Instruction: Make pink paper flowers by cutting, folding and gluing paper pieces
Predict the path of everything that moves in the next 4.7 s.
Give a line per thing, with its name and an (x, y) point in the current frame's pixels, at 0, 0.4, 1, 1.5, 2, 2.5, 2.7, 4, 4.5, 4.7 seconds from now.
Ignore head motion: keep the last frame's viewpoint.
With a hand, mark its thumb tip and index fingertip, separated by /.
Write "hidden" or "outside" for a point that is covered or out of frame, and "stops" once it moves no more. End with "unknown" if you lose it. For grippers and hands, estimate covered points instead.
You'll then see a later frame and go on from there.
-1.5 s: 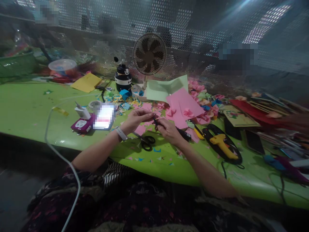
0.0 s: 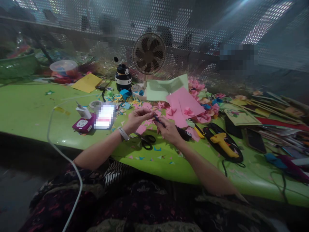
pink paper flower piece: (154, 115) (152, 114) (153, 114) (153, 115) (155, 115) (155, 116) (155, 116) (150, 113) (155, 118) (160, 120)
blue pen-like tool: (160, 121) (161, 121) (162, 120) (160, 120) (159, 118) (158, 119) (159, 119) (170, 113) (165, 119) (169, 117)
left hand: (154, 114)/(153, 114) (153, 112)/(150, 115) (153, 113)/(151, 114) (153, 113)/(151, 114) (154, 115)/(154, 114) (154, 115)/(153, 115) (155, 116)/(153, 115) (149, 109)/(148, 113) (153, 113)/(154, 117) (158, 121)/(159, 119)
right hand: (154, 121)/(153, 123) (155, 120)/(154, 120) (157, 119)/(155, 119) (155, 120)/(153, 118) (156, 120)/(151, 121) (156, 120)/(153, 123) (155, 121)/(153, 123) (165, 114)/(165, 117) (157, 120)/(159, 121) (161, 115)/(162, 117)

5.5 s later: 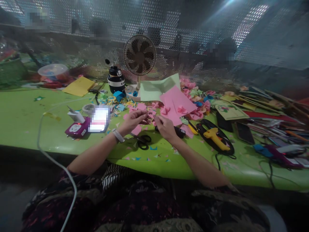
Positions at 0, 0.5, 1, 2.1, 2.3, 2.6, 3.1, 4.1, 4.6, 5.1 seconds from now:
right hand: (152, 116)/(158, 125) (152, 117)/(156, 126) (152, 119)/(156, 127) (152, 120)/(155, 128) (151, 121)/(152, 129) (149, 120)/(148, 119) (152, 118)/(149, 121) (152, 119)/(147, 117) (150, 120)/(146, 118) (148, 122)/(146, 118)

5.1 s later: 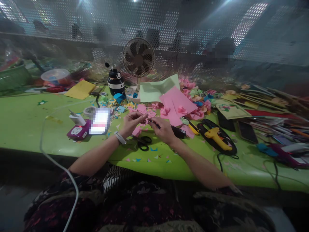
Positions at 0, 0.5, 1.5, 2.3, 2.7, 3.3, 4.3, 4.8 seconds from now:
pink paper flower piece: (147, 118) (148, 117) (149, 117) (141, 110) (143, 114) (149, 121) (142, 113) (147, 117)
blue pen-like tool: (154, 122) (155, 121) (154, 120) (154, 120) (168, 113) hidden hidden hidden
left hand: (147, 116)/(145, 119) (147, 116)/(146, 117) (149, 117)/(147, 117) (140, 108)/(139, 112) (145, 113)/(143, 113) (150, 124)/(150, 123) (141, 113)/(143, 113) (149, 119)/(145, 123)
right hand: (148, 123)/(146, 119) (149, 122)/(147, 119) (151, 121)/(147, 119) (151, 121)/(149, 121) (165, 114)/(165, 112) (150, 124)/(148, 122) (159, 118)/(156, 119) (149, 115)/(151, 119)

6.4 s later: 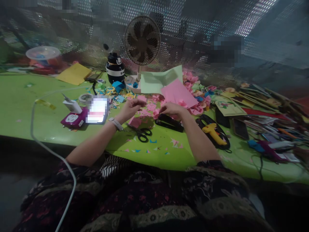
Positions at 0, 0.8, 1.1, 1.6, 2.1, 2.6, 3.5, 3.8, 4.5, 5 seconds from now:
pink paper flower piece: (144, 105) (151, 108) (145, 107) (146, 108) (146, 108) (145, 107) (147, 108) stops
yellow hot glue gun: (214, 133) (214, 133) (214, 133) (214, 133) (213, 132) (220, 125) (164, 112) stops
left hand: (141, 106)/(145, 105) (150, 111)/(146, 110) (149, 107)/(144, 108) (149, 107)/(144, 109) (149, 107)/(144, 109) (149, 109)/(144, 108) stops
right hand: (161, 115)/(160, 115) (154, 109)/(155, 109) (156, 107)/(157, 106) (199, 119)/(198, 119) (213, 132)/(214, 129) (217, 129)/(222, 127) (155, 117)/(162, 122) stops

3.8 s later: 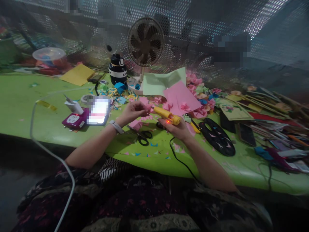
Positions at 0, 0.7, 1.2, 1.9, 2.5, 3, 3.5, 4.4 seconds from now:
pink paper flower piece: (150, 110) (149, 110) (150, 110) (149, 109) (147, 109) (148, 109) (145, 105) (152, 117)
yellow hot glue gun: (167, 115) (166, 116) (166, 116) (165, 118) (212, 112) (215, 135) (218, 140) (218, 140)
right hand: (157, 120)/(163, 125) (158, 120)/(165, 126) (157, 121)/(165, 126) (157, 121)/(164, 126) (199, 117)/(208, 117) (213, 139)/(219, 133) (158, 129)/(156, 129) (155, 124)/(154, 125)

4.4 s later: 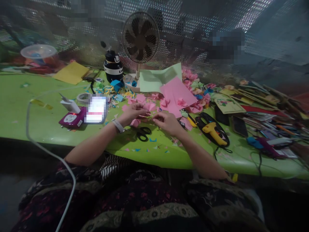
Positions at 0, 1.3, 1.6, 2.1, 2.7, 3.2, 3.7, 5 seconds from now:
left hand: (149, 111)/(146, 111) (152, 112)/(146, 110) (152, 113)/(146, 111) (151, 113)/(147, 111) (153, 115)/(148, 113) (155, 117)/(150, 116) (155, 117)/(150, 117) (150, 118)/(149, 118)
right hand: (153, 120)/(152, 121) (152, 116)/(152, 116) (153, 115)/(153, 115) (153, 115)/(153, 116) (155, 112)/(156, 114) (156, 112)/(156, 114) (156, 113)/(155, 114) (156, 114)/(156, 110)

